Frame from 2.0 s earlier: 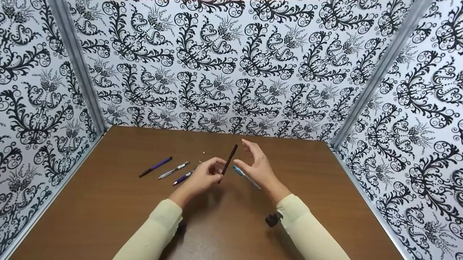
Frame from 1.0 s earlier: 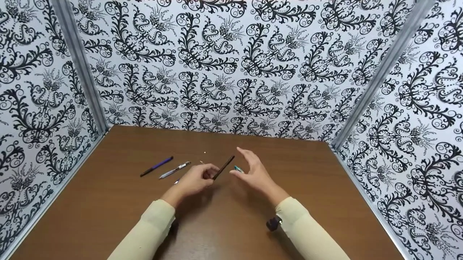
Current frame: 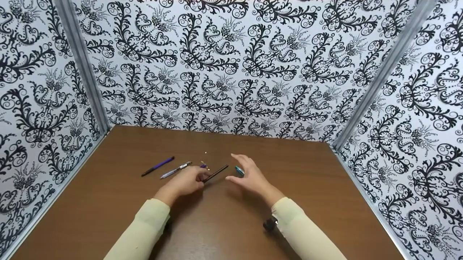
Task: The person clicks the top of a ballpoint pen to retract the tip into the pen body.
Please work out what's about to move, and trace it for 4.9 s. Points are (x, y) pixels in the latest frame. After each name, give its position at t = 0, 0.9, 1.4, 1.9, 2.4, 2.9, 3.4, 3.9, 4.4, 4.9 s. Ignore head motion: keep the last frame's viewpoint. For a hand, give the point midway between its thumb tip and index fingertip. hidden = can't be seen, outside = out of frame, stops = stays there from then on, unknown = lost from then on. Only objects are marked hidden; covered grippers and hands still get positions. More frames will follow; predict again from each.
black pen: (212, 176) (201, 179) (198, 180) (198, 181) (198, 181) (198, 182) (206, 175) stops
left hand: (207, 182) (199, 184) (197, 184) (197, 184) (197, 185) (199, 183) (208, 178) stops
right hand: (230, 168) (224, 170) (225, 170) (226, 168) (227, 169) (230, 169) (245, 175) (253, 178) (255, 181) (254, 182)

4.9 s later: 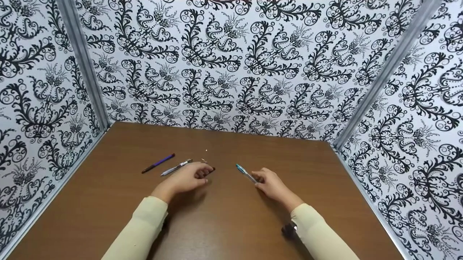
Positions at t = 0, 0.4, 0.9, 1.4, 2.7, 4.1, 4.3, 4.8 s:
light blue ballpoint pen: (247, 175) (246, 176) (246, 178) (248, 177) (239, 165) (234, 159) stops
left hand: (211, 178) (211, 178) (212, 178) (213, 177) (225, 160) (234, 151) stops
right hand: (254, 181) (254, 183) (255, 184) (255, 183) (245, 175) (235, 173) stops

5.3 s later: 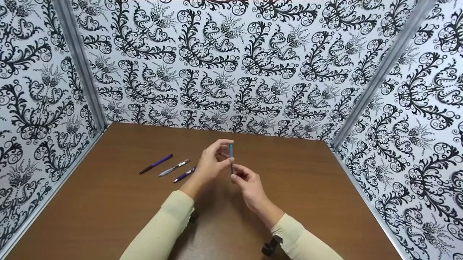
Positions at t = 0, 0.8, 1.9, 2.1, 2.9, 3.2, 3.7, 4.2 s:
light blue ballpoint pen: (231, 159) (232, 158) (235, 162) (236, 161) (240, 166) (240, 168) (240, 171) (240, 174)
left hand: (234, 152) (234, 151) (227, 159) (224, 160) (216, 164) stops
right hand: (232, 173) (233, 173) (242, 173) (243, 173) (248, 176) (248, 177) stops

